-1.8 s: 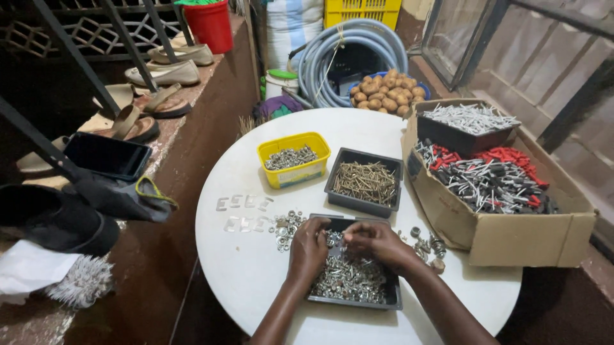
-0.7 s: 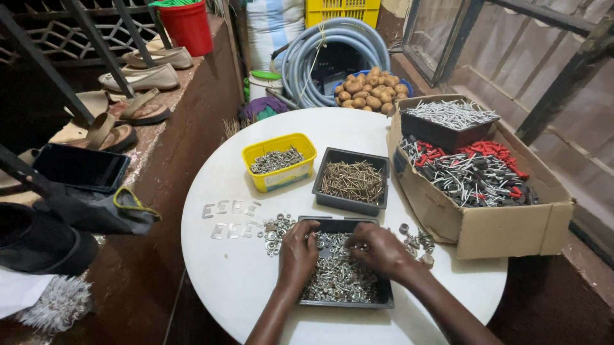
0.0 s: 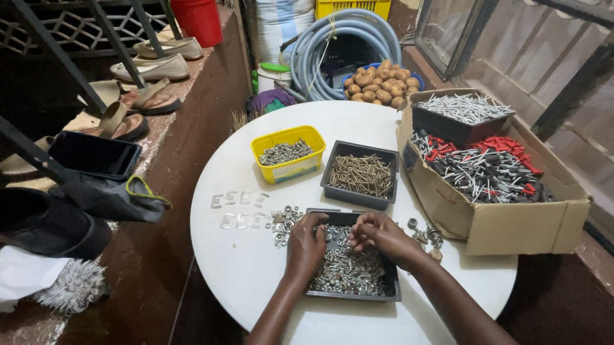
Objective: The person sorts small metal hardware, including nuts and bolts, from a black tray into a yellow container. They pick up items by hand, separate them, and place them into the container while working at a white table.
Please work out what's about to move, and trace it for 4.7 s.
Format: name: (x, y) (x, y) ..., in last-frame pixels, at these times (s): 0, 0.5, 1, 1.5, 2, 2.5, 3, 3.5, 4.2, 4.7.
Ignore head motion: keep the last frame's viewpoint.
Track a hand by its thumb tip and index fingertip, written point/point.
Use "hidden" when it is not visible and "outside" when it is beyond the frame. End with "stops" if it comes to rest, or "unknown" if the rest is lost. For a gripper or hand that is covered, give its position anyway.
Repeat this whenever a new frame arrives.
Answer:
left hand: (320, 229)/(328, 220) (321, 229)/(328, 221) (322, 227)/(329, 220) (316, 223)/(322, 215) (323, 221)/(332, 217) (274, 211)/(272, 210) (269, 131)/(271, 136) (312, 181)/(311, 173) (329, 242)/(327, 233) (326, 244)/(336, 242)
right hand: (354, 227)/(356, 228) (341, 257)/(340, 259) (338, 253)/(333, 250) (336, 251)/(343, 244) (324, 238)/(320, 234) (322, 242)/(326, 242) (322, 240)/(322, 235) (334, 227)/(332, 226) (334, 238)/(333, 240) (341, 242)/(339, 246)

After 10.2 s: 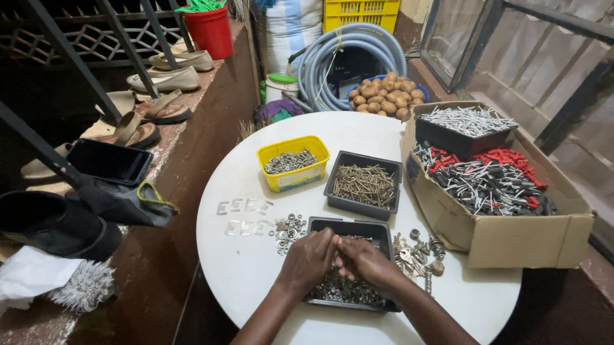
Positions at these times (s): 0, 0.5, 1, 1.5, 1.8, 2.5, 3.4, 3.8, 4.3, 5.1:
right hand: (340, 239)/(336, 263) (336, 247)/(333, 253) (335, 252)/(331, 271) (336, 245)/(331, 251) (338, 257)/(340, 253) (345, 244)/(341, 255) (346, 245)/(342, 257) (341, 244)/(339, 253) (343, 251)/(343, 246) (342, 243)/(338, 253)

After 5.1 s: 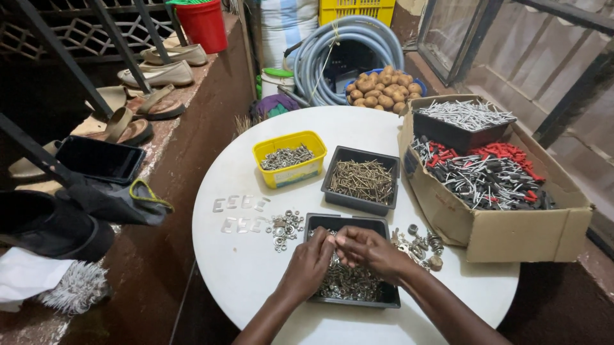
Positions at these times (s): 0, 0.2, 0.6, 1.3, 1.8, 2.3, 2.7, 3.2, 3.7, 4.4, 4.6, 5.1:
left hand: (332, 240)/(331, 249) (331, 238)/(335, 250) (345, 241)/(341, 249) (335, 239)/(347, 253) (334, 240)/(332, 247) (330, 228)/(330, 249) (333, 234)/(333, 242) (335, 228)/(327, 241) (341, 233)/(337, 238) (328, 225)/(334, 229) (335, 233)/(331, 238) (332, 236)/(330, 240)
right hand: (341, 240)/(337, 249) (338, 247)/(335, 247) (353, 225)/(342, 247) (341, 251)/(348, 253) (342, 234)/(345, 256) (338, 242)/(336, 236) (338, 232)/(338, 247) (341, 242)/(342, 239) (345, 229)/(342, 239) (339, 227)/(333, 245) (342, 230)/(339, 244) (340, 234)/(333, 240)

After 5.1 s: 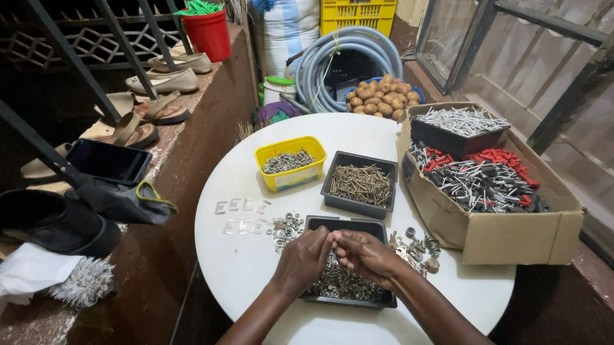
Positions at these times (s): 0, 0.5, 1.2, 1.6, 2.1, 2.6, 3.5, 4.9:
small silver bolt: (333, 239) (331, 243) (331, 236) (330, 237) (332, 237) (333, 238) (334, 242) (261, 204)
small silver nut: (335, 239) (334, 243) (333, 236) (333, 238) (334, 238) (336, 239) (337, 243) (292, 211)
left hand: (331, 239)/(329, 242) (334, 240)/(327, 250) (328, 236)/(330, 247) (327, 235)/(332, 252) (330, 232)/(337, 240) (329, 237)/(331, 253) (332, 238)/(329, 253) (261, 210)/(263, 203)
right hand: (338, 237)/(332, 243) (335, 247)/(336, 246) (336, 235)/(334, 246) (333, 250)/(333, 241) (335, 241)/(334, 248) (339, 242)/(334, 249) (340, 251)/(340, 245) (290, 211)/(291, 204)

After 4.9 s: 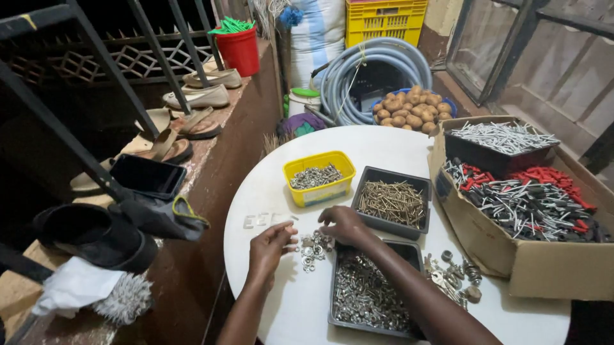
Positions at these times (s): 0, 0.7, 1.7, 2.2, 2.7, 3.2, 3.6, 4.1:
few small silver fasteners: hidden hidden hidden hidden (338, 277) (347, 253) (336, 268) (352, 272)
left hand: (292, 230)/(293, 222) (311, 185)/(311, 180) (360, 265)/(363, 263) (343, 245)/(355, 244) (342, 254)/(351, 255) (346, 243)/(355, 236) (341, 262)/(346, 243) (348, 256)/(360, 250)
right hand: (319, 230)/(319, 222) (384, 259)/(381, 251) (400, 242)/(396, 243) (370, 269)/(368, 263) (390, 270)/(385, 262) (380, 251)/(377, 241) (369, 289)/(369, 279) (362, 258)/(358, 245)

